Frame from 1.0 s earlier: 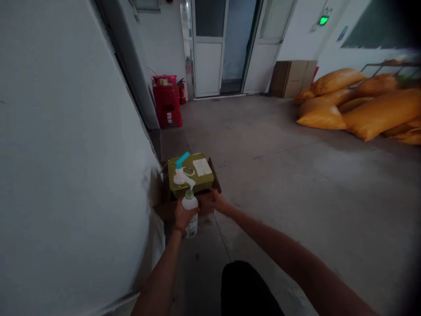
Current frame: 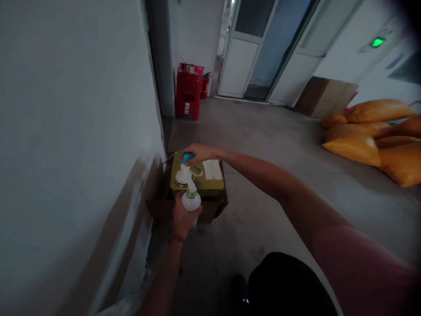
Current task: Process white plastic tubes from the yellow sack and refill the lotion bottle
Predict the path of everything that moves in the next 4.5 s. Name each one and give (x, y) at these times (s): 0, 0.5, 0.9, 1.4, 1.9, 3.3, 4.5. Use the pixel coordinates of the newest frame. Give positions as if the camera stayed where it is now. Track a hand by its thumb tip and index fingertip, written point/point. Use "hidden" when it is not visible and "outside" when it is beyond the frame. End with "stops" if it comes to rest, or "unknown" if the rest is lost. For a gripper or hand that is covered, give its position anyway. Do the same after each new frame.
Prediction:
white hand pump with teal handle: (185, 169) (185, 168) (189, 165) (188, 166) (189, 164) (188, 161) (190, 172)
right hand: (185, 167)/(184, 162) (185, 170)/(190, 159) (193, 161)/(192, 157) (191, 164)/(192, 162) (185, 163)/(187, 156) (189, 159)/(187, 152) (191, 168)/(189, 172)

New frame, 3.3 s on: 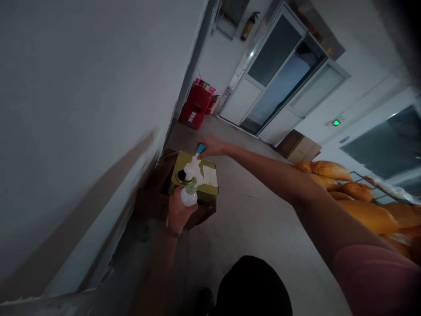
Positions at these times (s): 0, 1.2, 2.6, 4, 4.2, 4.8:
white plastic lotion bottle: (189, 197) (190, 200) (187, 200) (180, 204) stops
white hand pump with teal handle: (195, 160) (191, 172) (197, 160) (191, 168) (191, 167) (195, 162)
left hand: (195, 203)/(186, 187) (195, 205)/(186, 189) (192, 205)/(182, 189) (186, 209)/(176, 192) stops
right hand: (199, 158)/(198, 152) (195, 168)/(192, 171) (202, 154)/(201, 153) (191, 160)/(194, 156) stops

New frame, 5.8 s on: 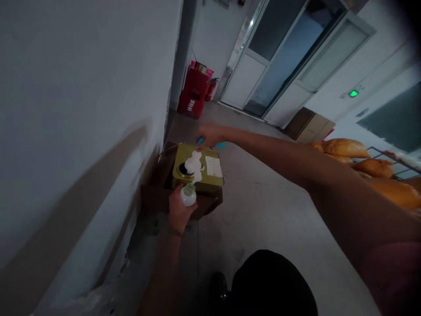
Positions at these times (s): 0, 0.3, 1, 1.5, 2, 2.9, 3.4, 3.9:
white plastic lotion bottle: (188, 197) (188, 194) (190, 194) (190, 194) (184, 202) (184, 202) (183, 203) (181, 205)
white hand pump with teal handle: (196, 155) (195, 159) (193, 153) (193, 153) (193, 153) (198, 155) (198, 154) (203, 146)
left hand: (193, 202)/(183, 185) (193, 200)/(183, 182) (196, 197)/(185, 179) (197, 195)/(183, 179) (192, 149)/(183, 135) (205, 143)/(203, 137) (208, 138)/(205, 130) (209, 130)/(207, 126)
right hand: (198, 150)/(203, 148) (197, 154)/(197, 150) (190, 185)/(197, 174) (184, 183)/(191, 168) (182, 182)/(181, 174) (179, 185)/(178, 179) (179, 184)/(178, 180) (175, 184)/(175, 179)

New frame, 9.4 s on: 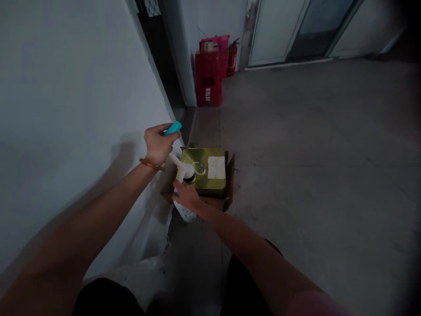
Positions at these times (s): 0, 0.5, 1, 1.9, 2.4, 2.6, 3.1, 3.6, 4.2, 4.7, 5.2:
white plastic lotion bottle: (184, 207) (183, 206) (184, 207) (184, 205) (183, 202) (181, 202) (179, 203) stops
white hand pump with teal handle: hidden (173, 156) (171, 152) (182, 165) (181, 172) (181, 176) (179, 186) (182, 190) (182, 186) (189, 179) (187, 175)
right hand: (174, 194)/(175, 187) (173, 194)/(173, 187) (174, 194)/(175, 187) (183, 196)/(186, 182) (182, 194)/(185, 180) (181, 194)/(184, 180) (180, 195)/(183, 181) (179, 195)/(183, 179) (175, 195)/(183, 180) (176, 195)/(182, 181) (176, 194)/(179, 183)

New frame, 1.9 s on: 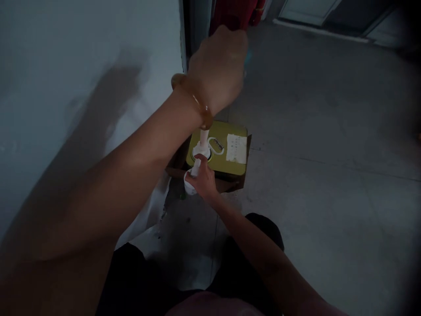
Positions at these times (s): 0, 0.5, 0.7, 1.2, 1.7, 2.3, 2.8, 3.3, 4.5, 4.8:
white hand pump with teal handle: (205, 133) (203, 144) (203, 150) (196, 162) (196, 167) (197, 162) (208, 154) (208, 149) (213, 133) (213, 130)
left hand: (244, 73)/(237, 60) (251, 69)/(240, 58) (255, 68)/(248, 56) (253, 80)/(244, 77) (249, 93)/(239, 90) (246, 101)/(235, 101) (241, 109)/(235, 117) (237, 122)/(235, 112) (231, 115)/(219, 121) (230, 109)/(219, 113)
right hand: (190, 172)/(195, 156) (191, 171)/(196, 154) (190, 171)/(196, 153) (188, 171)/(195, 154) (186, 172)/(195, 152) (182, 170)/(194, 152) (183, 170)/(193, 154) (183, 169)/(187, 156) (185, 170)/(187, 160) (187, 170)/(188, 163)

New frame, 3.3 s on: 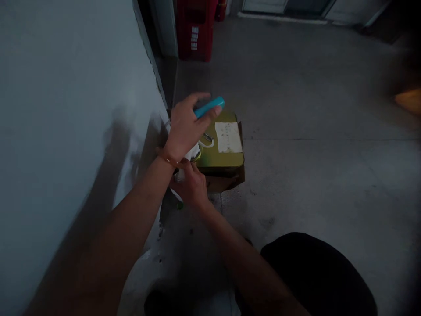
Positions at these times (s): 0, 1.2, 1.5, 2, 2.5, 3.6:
white hand pump with teal handle: (194, 147) (195, 128) (193, 125) (185, 127) (185, 126) (173, 93)
left hand: (217, 110)/(213, 100) (209, 104)/(198, 113) (208, 98)/(195, 104) (204, 85)/(190, 90) (212, 61)/(192, 68) outside
right hand: (173, 176)/(175, 161) (176, 176)/(176, 165) (178, 176)/(178, 168) stops

